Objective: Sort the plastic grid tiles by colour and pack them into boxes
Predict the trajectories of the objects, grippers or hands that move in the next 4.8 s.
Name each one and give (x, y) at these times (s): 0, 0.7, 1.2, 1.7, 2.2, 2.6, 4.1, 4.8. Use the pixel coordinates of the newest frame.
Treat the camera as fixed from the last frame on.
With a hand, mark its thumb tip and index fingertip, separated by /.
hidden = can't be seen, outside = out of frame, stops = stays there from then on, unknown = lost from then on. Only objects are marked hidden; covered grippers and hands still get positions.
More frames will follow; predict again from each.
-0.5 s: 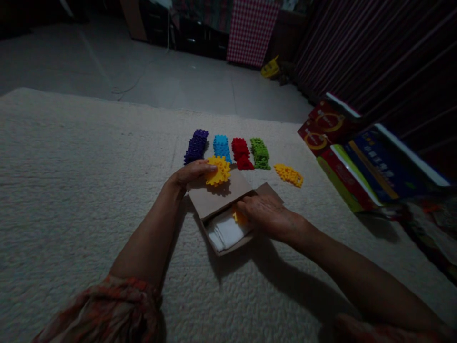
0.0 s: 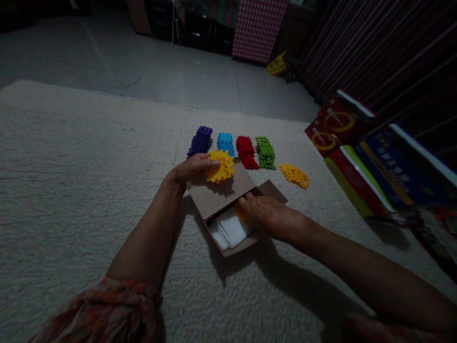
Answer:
small cardboard box: (228, 212) (228, 212) (227, 212) (236, 210) (236, 223) (235, 225) (234, 218) (234, 217)
small stack of yellow tiles: (221, 167) (221, 168) (219, 169) (235, 168) (241, 191) (243, 182) (244, 179) (246, 174)
yellow cutout grid tile: (242, 215) (244, 214) (242, 213) (254, 216) (268, 224) hidden (255, 216) (255, 216)
left hand: (220, 165)/(222, 165) (221, 166)/(224, 166) (222, 168)/(222, 168) (239, 171)/(235, 170) (253, 198)/(248, 189) (258, 182)/(248, 181) (239, 178)/(242, 156) (234, 179)/(246, 155)
right hand: (253, 211)/(241, 210) (254, 212)/(242, 212) (250, 212)/(241, 215) (250, 235)/(250, 242) (251, 215)/(262, 175) (241, 195)/(238, 162) (235, 195)/(242, 164) (236, 181)/(250, 154)

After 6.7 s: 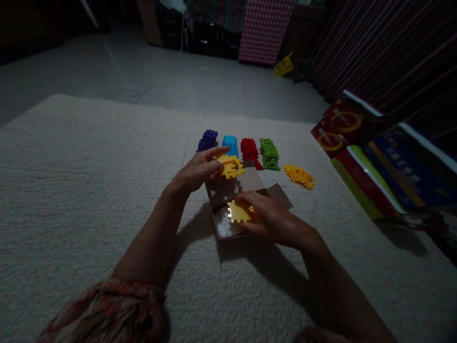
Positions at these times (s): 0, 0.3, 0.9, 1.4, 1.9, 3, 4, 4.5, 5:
small stack of yellow tiles: (230, 167) (232, 166) (236, 173) (237, 179) (237, 183) (228, 175) (232, 179) (237, 180) (230, 175)
solid yellow grid tile: (239, 212) (234, 216) (230, 214) (234, 215) (234, 215) hidden hidden hidden hidden
yellow cutout grid tile: (231, 167) (233, 166) (238, 173) (238, 180) (241, 186) (232, 217) stops
solid yellow grid tile: hidden hidden hidden hidden hidden (228, 175) (232, 178) (241, 180) (249, 209)
left hand: (224, 167)/(230, 149) (224, 168)/(230, 149) (229, 173)/(237, 155) (232, 179)/(244, 164) (235, 181)/(246, 170) (228, 174)/(237, 160) (233, 177)/(242, 159) (240, 180)/(246, 166) (232, 172)/(238, 162)
right hand: (244, 224)/(236, 209) (246, 223)/(242, 214) (231, 227)/(236, 237) (244, 197)/(240, 186) (247, 196)/(248, 188) (240, 225)/(236, 218) (243, 195)/(247, 184) (237, 192)/(239, 169) (254, 222)/(242, 202)

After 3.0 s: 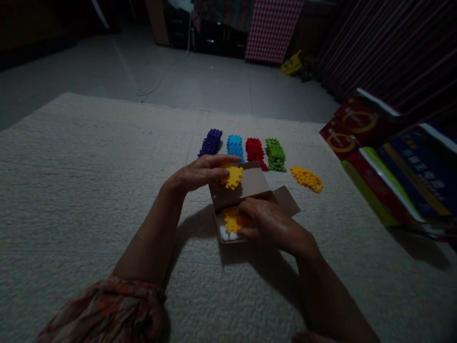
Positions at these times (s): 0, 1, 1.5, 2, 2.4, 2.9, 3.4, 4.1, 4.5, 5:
small stack of yellow tiles: (232, 176) (236, 180) (241, 181) (234, 176) (235, 176) (235, 177) (240, 185) (241, 218) (237, 218) (236, 215)
solid yellow grid tile: (232, 176) (237, 179) (246, 182) (254, 213) (240, 218) (238, 219) (237, 219) hidden hidden hidden
left hand: (232, 175)/(242, 161) (237, 179)/(247, 159) (245, 182)/(251, 168) (236, 173)/(243, 163) (237, 174)/(243, 163) (237, 174)/(245, 165) (241, 181)/(250, 173) (226, 176)/(227, 165) (223, 179)/(227, 178) (228, 173)/(232, 172)
right hand: (243, 229)/(240, 221) (248, 197)/(252, 186) (241, 194)/(244, 170) (258, 226)/(246, 205) (246, 232)/(238, 214) (249, 228)/(244, 214) (236, 200)/(240, 175) (255, 226)/(245, 213) (251, 226)/(240, 214) (275, 202)/(270, 199)

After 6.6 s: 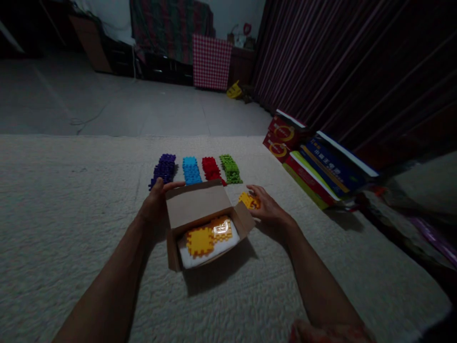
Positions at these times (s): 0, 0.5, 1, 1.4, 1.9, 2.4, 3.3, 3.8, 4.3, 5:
small cardboard box: (204, 221) (203, 220) (203, 220) (202, 219) (202, 220) (205, 220) (205, 220) (202, 215) (199, 210) (198, 210)
small stack of yellow tiles: (200, 241) (200, 241) (200, 241) (200, 241) (200, 241) (200, 241) (200, 241) (197, 236) (194, 230) (192, 231)
yellow cutout grid tile: (221, 230) (221, 230) (221, 230) (221, 230) (221, 230) (221, 230) (221, 230) (219, 225) (216, 221) hidden
yellow cutout grid tile: hidden hidden hidden hidden hidden hidden hidden (257, 195) (253, 184) (212, 219)
left hand: (163, 174)/(182, 183) (166, 175)/(185, 184) (166, 176)/(184, 184) (167, 178)/(184, 185) (169, 177)/(186, 184) (167, 177)/(184, 184) (182, 217)/(193, 205) unknown
right hand: (248, 211)/(246, 187) (261, 209)/(256, 194) (263, 210)/(258, 194) (264, 212)/(256, 200) (259, 222)/(260, 206) (256, 221)/(256, 211) (258, 226)/(247, 207) (258, 200)/(247, 191) (242, 190)/(241, 171) (211, 230)/(204, 213)

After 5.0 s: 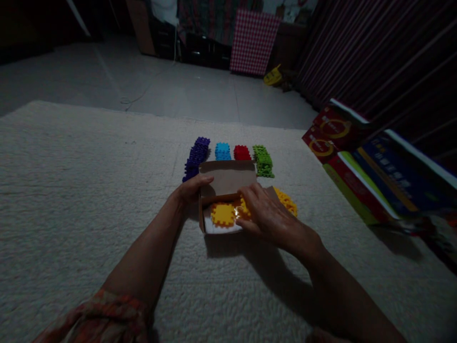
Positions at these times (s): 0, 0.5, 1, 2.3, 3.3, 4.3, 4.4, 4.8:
left hand: (213, 178)/(223, 178) (201, 157)/(204, 156) (234, 200)/(236, 197) (228, 185)/(229, 188) (204, 201)/(208, 179) (227, 224)/(232, 219) (228, 223)/(232, 221) (233, 223)/(238, 222)
right hand: (241, 218)/(237, 200) (248, 217)/(242, 211) (243, 218)/(236, 205) (252, 211)/(249, 214) (266, 200)/(267, 183) (293, 201)/(291, 190) (286, 203)/(287, 191) (280, 213)/(285, 198)

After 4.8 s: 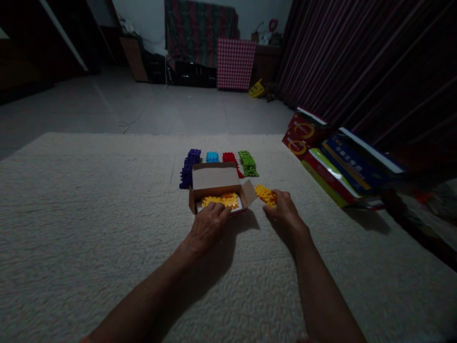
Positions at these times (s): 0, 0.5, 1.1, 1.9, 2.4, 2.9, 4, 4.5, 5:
yellow cutout grid tile: (271, 198) (277, 196) (228, 193) (227, 201) (228, 201) (228, 201) hidden hidden hidden
yellow cutout grid tile: hidden hidden hidden hidden hidden (268, 197) (226, 195) (227, 198) (225, 201)
left hand: (223, 216)/(228, 214) (224, 208)/(231, 205) (206, 194)/(206, 176) (220, 213)/(225, 212) (216, 214)/(221, 217) (219, 214)/(220, 215) (202, 208)/(210, 212) (204, 202)/(215, 199) (203, 218)/(211, 220)
right hand: (265, 206)/(269, 192) (270, 199)/(272, 188) (222, 200)/(225, 187) (233, 203)/(233, 206) (264, 184)/(259, 182) (265, 203)/(270, 193) (224, 199)/(225, 185) (223, 201)/(229, 192) (224, 202)/(231, 192)

